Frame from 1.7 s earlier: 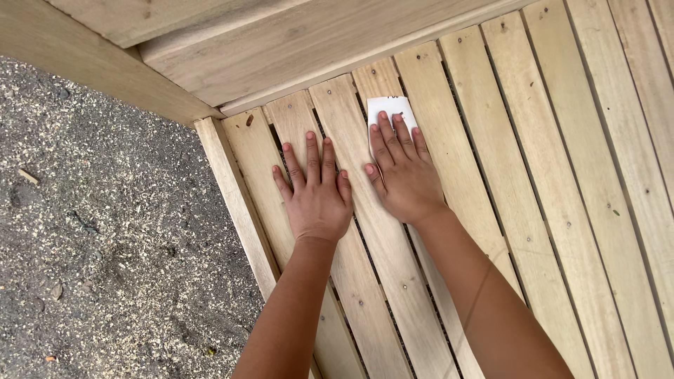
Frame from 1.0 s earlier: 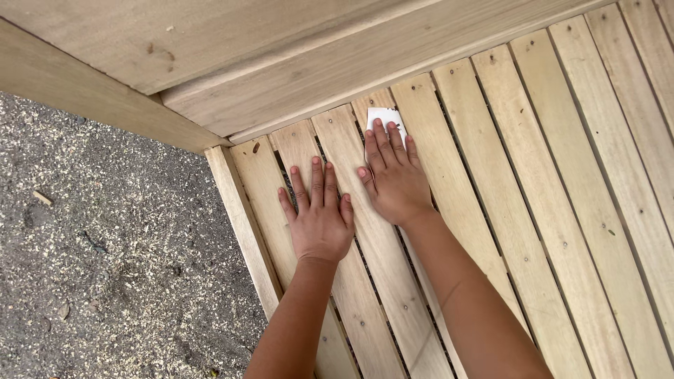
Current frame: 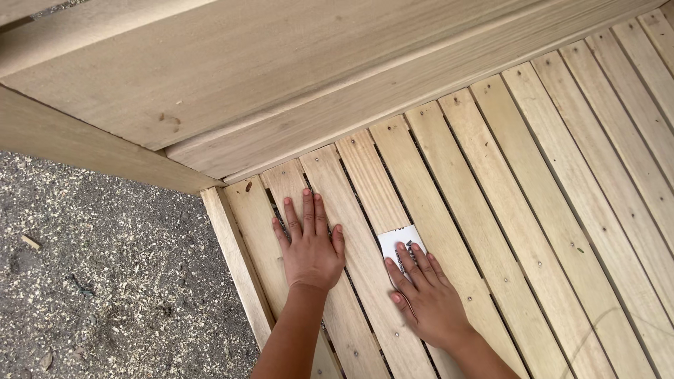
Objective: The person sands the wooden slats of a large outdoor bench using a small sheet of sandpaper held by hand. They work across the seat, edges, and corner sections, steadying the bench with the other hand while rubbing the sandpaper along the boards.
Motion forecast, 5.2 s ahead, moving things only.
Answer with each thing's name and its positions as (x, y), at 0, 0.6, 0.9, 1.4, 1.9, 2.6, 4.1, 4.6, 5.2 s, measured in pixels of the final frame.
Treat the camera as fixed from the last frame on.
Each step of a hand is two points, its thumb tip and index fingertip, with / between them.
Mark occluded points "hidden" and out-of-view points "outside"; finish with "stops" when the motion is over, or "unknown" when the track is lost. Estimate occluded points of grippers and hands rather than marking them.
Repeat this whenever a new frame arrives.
small white-backed sandpaper sheet: (403, 248) (398, 235) (375, 188) (405, 256) (377, 196) (377, 191) (373, 188) (411, 200) (429, 226)
left hand: (337, 224)/(315, 193) (338, 224)/(327, 189) (340, 220)/(322, 188) (344, 216)/(328, 182) (345, 215)/(327, 181) (344, 213)/(326, 181) (344, 209)/(325, 173) (341, 207)/(325, 174) (380, 198)/(355, 166)
right hand: (388, 289)/(384, 252) (381, 275)/(384, 235) (355, 217)/(360, 182) (391, 301)/(385, 265) (358, 236)/(359, 201) (354, 230)/(356, 194) (361, 228)/(358, 195) (418, 231)/(422, 197) (412, 266)/(406, 233)

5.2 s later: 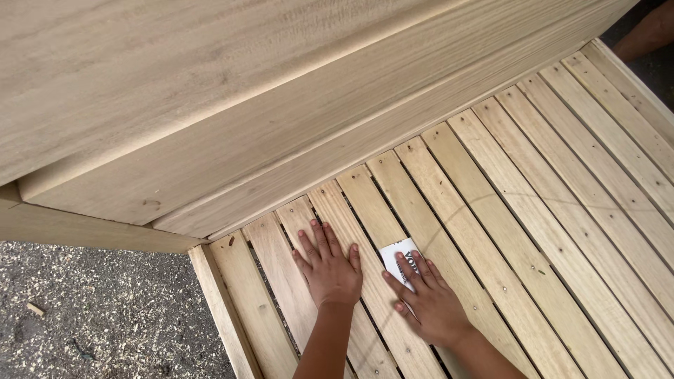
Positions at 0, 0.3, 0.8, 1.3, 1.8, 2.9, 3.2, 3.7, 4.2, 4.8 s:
small white-backed sandpaper sheet: (403, 261) (371, 198) (384, 255) (412, 277) (364, 198) (408, 267) (366, 198) (395, 243) (410, 266) (384, 227)
right hand: (392, 301)/(383, 270) (344, 227)/(345, 197) (377, 292)/(366, 261) (403, 313)/(399, 277) (347, 229)/(346, 199) (391, 298)/(387, 266) (349, 227)/(350, 199) (377, 273)/(371, 242) (397, 297)/(390, 267) (366, 263)/(364, 229)

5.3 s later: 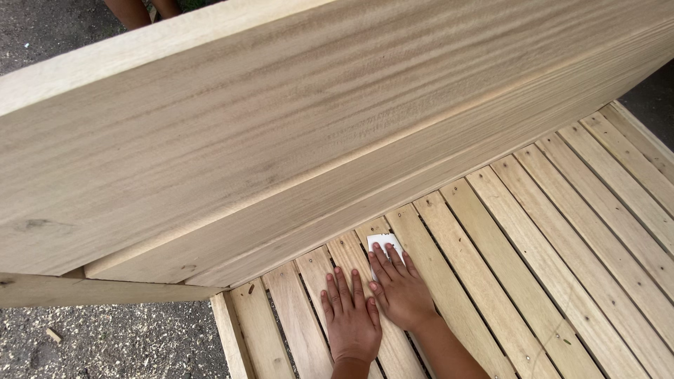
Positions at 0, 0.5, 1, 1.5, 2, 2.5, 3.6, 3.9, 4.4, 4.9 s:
small white-backed sandpaper sheet: (386, 251) (420, 314) (427, 268) (442, 281) (456, 308) (420, 238) outside (453, 304) (453, 279) outside
left hand: (371, 297)/(351, 268) (371, 300)/(350, 270) (372, 296)/(358, 266) (396, 291)/(374, 262) (402, 282)/(392, 249) (398, 277)/(389, 245) (414, 290)/(418, 249) (407, 289)/(421, 253) (387, 269)/(398, 237) (396, 266)/(398, 229)
right hand: (365, 280)/(368, 247) (402, 353)/(397, 317) (443, 288)/(439, 256) (414, 307)/(413, 276) (422, 341)/(423, 305) (387, 261)/(393, 229) (500, 345)/(535, 350) (422, 294)/(444, 280) (416, 264)/(443, 258) outside

